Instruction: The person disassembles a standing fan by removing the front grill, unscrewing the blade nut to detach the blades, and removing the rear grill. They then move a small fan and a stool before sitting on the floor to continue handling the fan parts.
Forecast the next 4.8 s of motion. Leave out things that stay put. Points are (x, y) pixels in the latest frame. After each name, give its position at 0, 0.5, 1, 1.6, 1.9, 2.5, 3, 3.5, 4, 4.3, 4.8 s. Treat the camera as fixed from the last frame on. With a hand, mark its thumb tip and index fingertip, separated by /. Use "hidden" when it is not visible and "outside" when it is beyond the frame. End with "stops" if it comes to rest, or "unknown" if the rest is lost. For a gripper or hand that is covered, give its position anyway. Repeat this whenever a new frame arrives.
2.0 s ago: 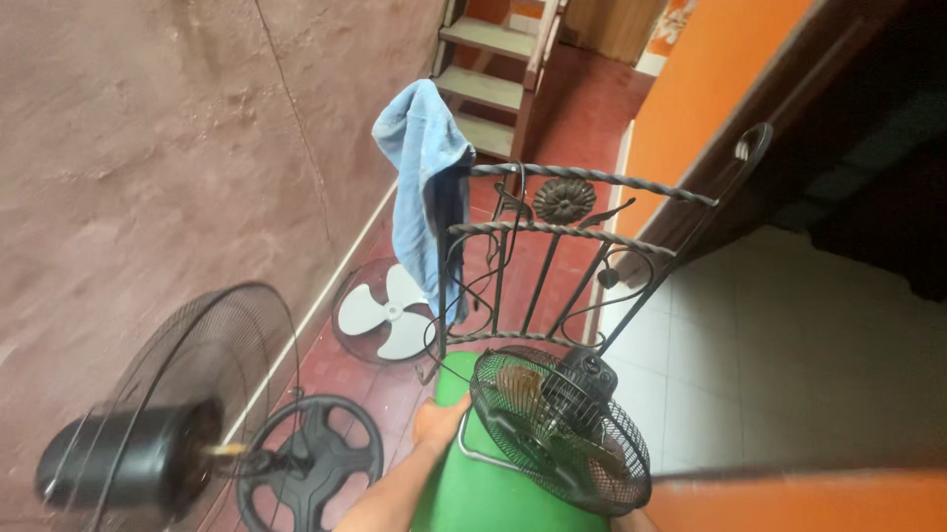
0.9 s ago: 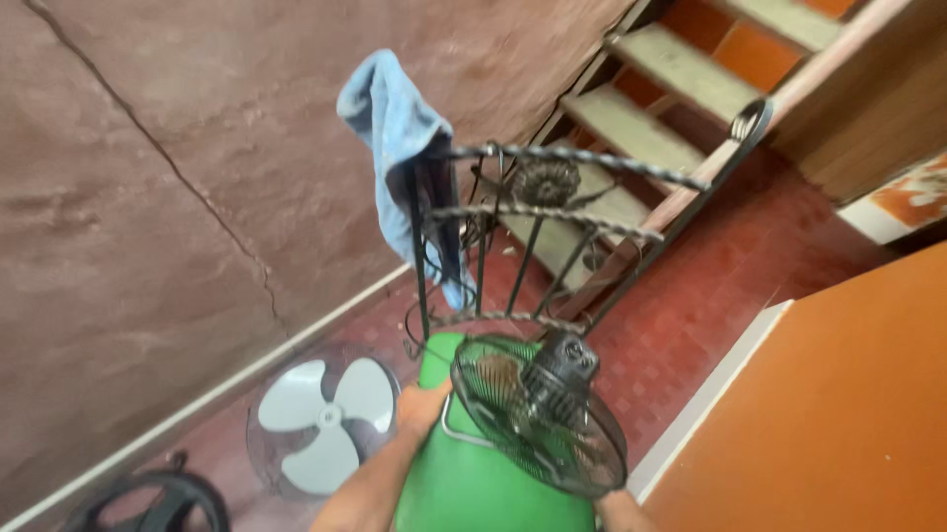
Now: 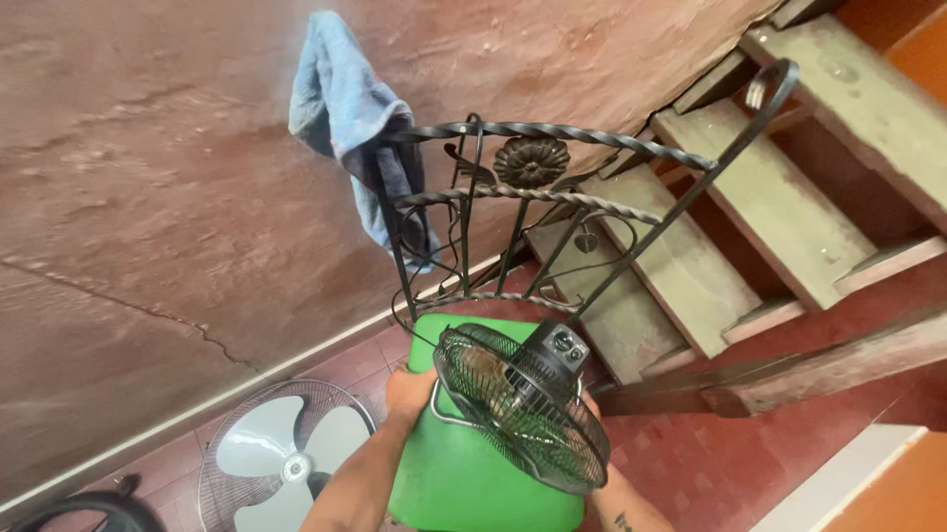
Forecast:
wrought-iron chair with green seat: (488, 352) (477, 345) (510, 318) stops
small black table fan: (521, 402) (511, 397) (533, 345) (533, 345) (533, 345) (533, 345) hidden hidden hidden hidden hidden
light blue cloth: (355, 130) (332, 129) (396, 142) (396, 142) (396, 142) (396, 142) hidden hidden hidden hidden hidden
left hand: (444, 360)/(416, 367) (433, 356)/(403, 359) (458, 413)/(425, 373) outside/(435, 487) unknown
right hand: (551, 403)/(562, 383) (539, 395)/(552, 370) (520, 453)/(555, 414) outside/(586, 483) outside outside outside outside outside outside outside

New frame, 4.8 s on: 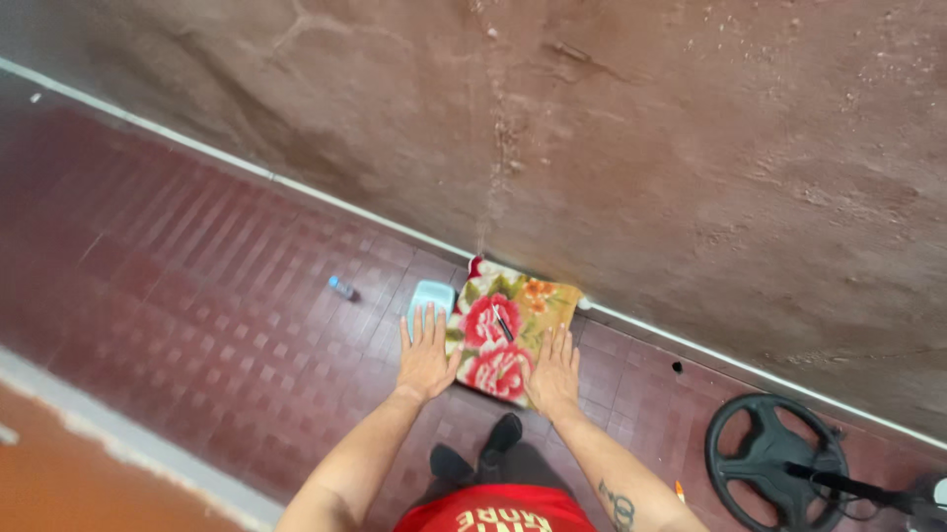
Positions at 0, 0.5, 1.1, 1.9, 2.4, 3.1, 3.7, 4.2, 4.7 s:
stool with floral blanket cover: (512, 330) (512, 330) (512, 330) (504, 342) (505, 341) (515, 409) outside outside outside
small pale blue plastic stool: (431, 304) (431, 304) (431, 304) (433, 316) (448, 315) (472, 332) (581, 452) (567, 483) (512, 451)
black-handled screwdriver: (505, 330) (505, 330) (505, 330) (565, 374) (563, 384) (540, 496) outside outside outside
left hand: (461, 350)/(439, 311) (440, 328)/(433, 294) (447, 329)/(442, 303) (448, 333)/(440, 316) (471, 313)/(467, 316) (497, 370)/(492, 348) (577, 508)/(586, 484) outside/(585, 522) (519, 508)/(536, 487)
right hand: (520, 360)/(551, 331) (501, 330)/(533, 311) (495, 336)/(521, 325) (559, 364)/(568, 378) (559, 373)/(554, 390) (544, 484)/(534, 497) outside outside outside

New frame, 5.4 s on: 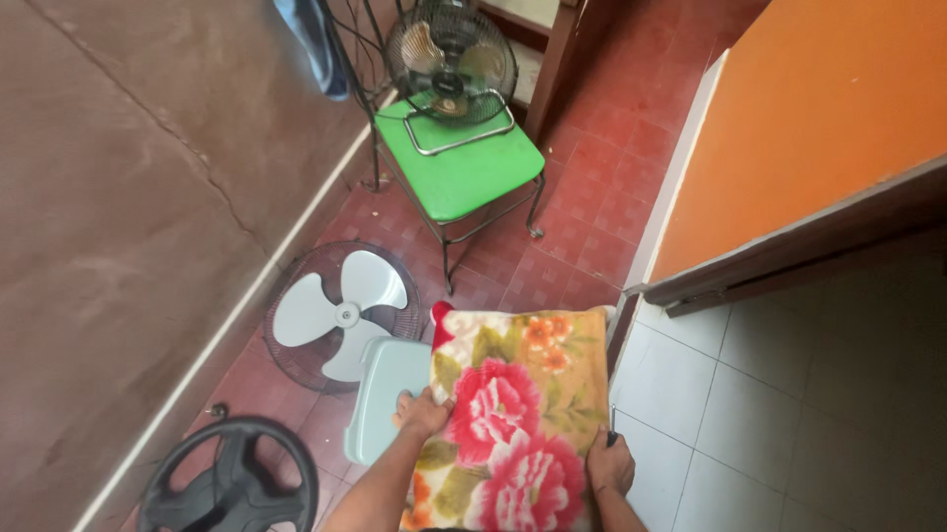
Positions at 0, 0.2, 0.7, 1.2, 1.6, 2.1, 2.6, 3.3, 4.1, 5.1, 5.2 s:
stool with floral blanket cover: (513, 420) (512, 425) (491, 442) (513, 367) stops
small pale blue plastic stool: (391, 399) (398, 399) (387, 424) (370, 433) (445, 405) (522, 367) (530, 374) (530, 374) hidden hidden hidden
black-handled screwdriver: (611, 433) (603, 426) (575, 423) (553, 417) (530, 409) (561, 374) (536, 271) (485, 223) (463, 147) (449, 144) (457, 156)
left hand: (456, 398)/(432, 386) (459, 398)/(435, 388) (452, 409)/(425, 407) (422, 418)/(396, 413) (480, 408)/(460, 394) (531, 363)/(510, 339) (486, 273)/(454, 240) (429, 237)/(397, 204) (433, 145)/(399, 130) (438, 163)/(411, 147) (440, 164)/(412, 145)
right hand: (603, 420)/(607, 436) (593, 418)/(596, 433) (565, 415)/(568, 427) (551, 417)/(558, 408) (527, 410)/(532, 398) (560, 381)/(568, 365) (545, 278)/(548, 250) (498, 230)/(499, 204) (474, 143)/(462, 129) (463, 151)/(452, 132) (465, 152)/(454, 132)

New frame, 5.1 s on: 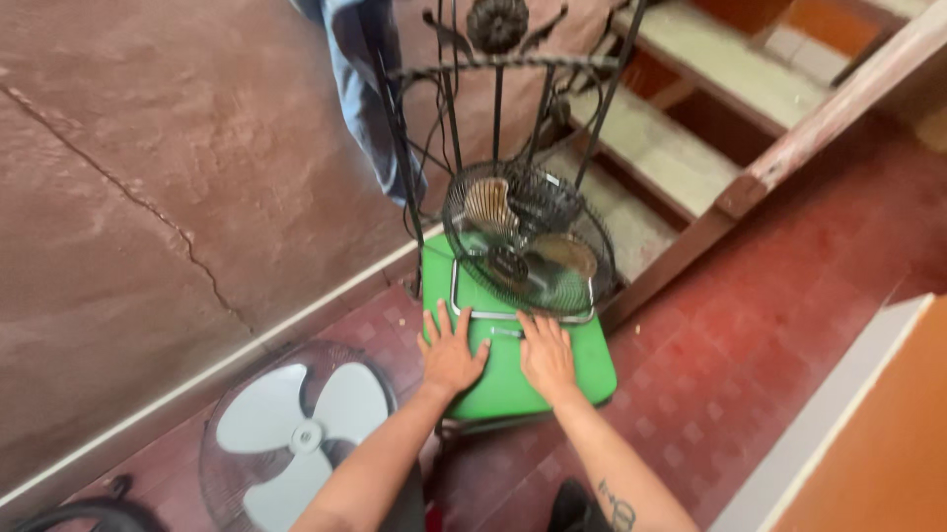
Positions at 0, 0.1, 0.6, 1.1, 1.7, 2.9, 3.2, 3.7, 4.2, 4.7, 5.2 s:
black-handled screwdriver: (511, 334) (513, 353) (510, 358) (513, 349) (513, 335) (512, 340) (508, 332) (509, 329) (508, 328) (514, 322) (513, 311)
left hand: (485, 351)/(464, 315) (487, 354)/(466, 313) (488, 363)/(467, 317) (488, 360)/(468, 315) (488, 350)/(467, 304) (483, 340)/(463, 298) (481, 345)/(462, 303) (478, 336)/(464, 302) (470, 336)/(464, 305) (481, 330)/(468, 301) (481, 318)/(468, 292)
right hand: (524, 351)/(522, 321) (526, 353)/(525, 322) (529, 356)/(527, 326) (527, 354)/(524, 323) (527, 342)/(522, 311) (530, 341)/(524, 308) (524, 342)/(519, 311) (522, 338)/(519, 308) (519, 337)/(520, 306) (527, 332)/(521, 307) (528, 319)/(520, 294)

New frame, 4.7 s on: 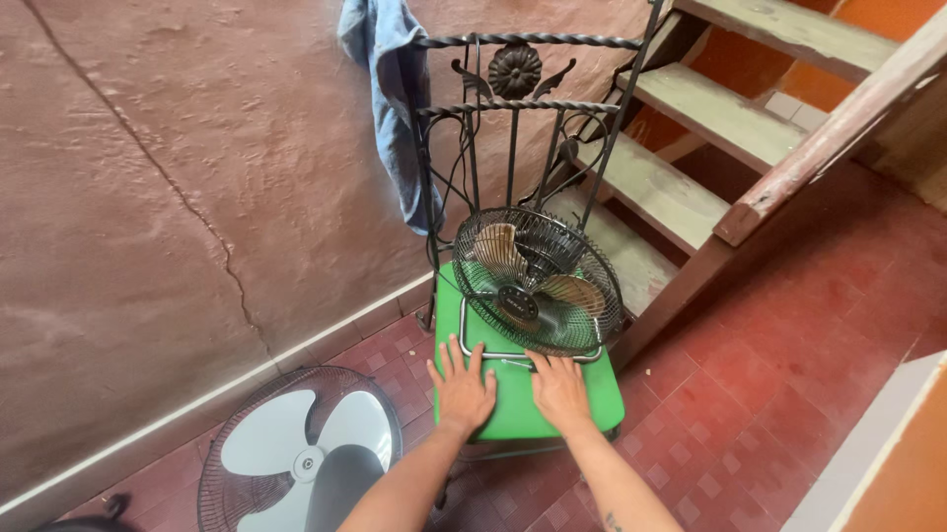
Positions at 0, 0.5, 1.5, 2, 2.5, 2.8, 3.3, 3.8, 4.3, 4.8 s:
small black table fan: (536, 282) (536, 282) (536, 282) (536, 282) (536, 257) (532, 261) (538, 249) (533, 255) (556, 256) (550, 242)
black-handled screwdriver: (522, 366) (522, 356) (518, 360) (637, 321) (632, 283) (626, 280) (627, 294) (632, 304) (668, 283) (659, 260)
left hand: (490, 373)/(477, 343) (490, 361)/(477, 334) (483, 363)/(472, 334) (524, 208)/(515, 176) (561, 194)/(548, 187) (558, 199)/(545, 194) (501, 185)/(485, 171) (443, 248)/(451, 248) (457, 216)/(467, 220) (466, 220)/(462, 208)
right hand: (536, 377)/(530, 351) (537, 364)/(530, 338) (531, 368)/(524, 342) (622, 306)/(632, 297) (614, 276)/(606, 289) (610, 281)/(603, 293) (611, 287)/(605, 291) (615, 293)/(616, 287) (650, 275)/(648, 268) (643, 253)/(639, 246)

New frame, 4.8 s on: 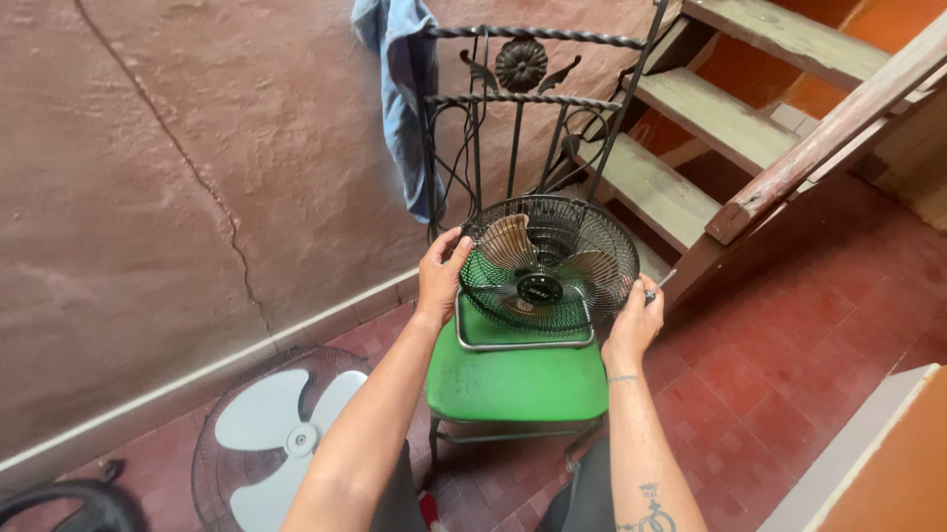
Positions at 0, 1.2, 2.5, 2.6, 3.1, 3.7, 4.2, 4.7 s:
wrought-iron chair with green seat: (518, 288) (518, 288) (493, 270) (498, 272) (516, 298) stops
small black table fan: (547, 267) (545, 269) (475, 264) (473, 264) (489, 268) (486, 282) (482, 288) (489, 275)
light blue cloth: (402, 89) (402, 89) (387, 107) (381, 115) (453, 147) stops
black-handled screwdriver: (654, 291) (660, 288) (573, 310) (572, 310) (591, 244) (596, 259) (594, 263) (603, 266)
left hand: (468, 242)/(465, 229) (456, 271)/(456, 261) (435, 347)/(419, 342) (438, 353)/(423, 348) (402, 274)/(403, 261) (408, 257)/(403, 270) (402, 254)/(399, 262) (410, 261)/(404, 254)
right hand: (639, 283)/(635, 277) (644, 280)/(638, 278) (569, 314)/(571, 313) (568, 314)/(569, 313) (580, 241)/(568, 241) (577, 258)/(574, 262) (573, 265)/(574, 270) (579, 264)/(580, 268)

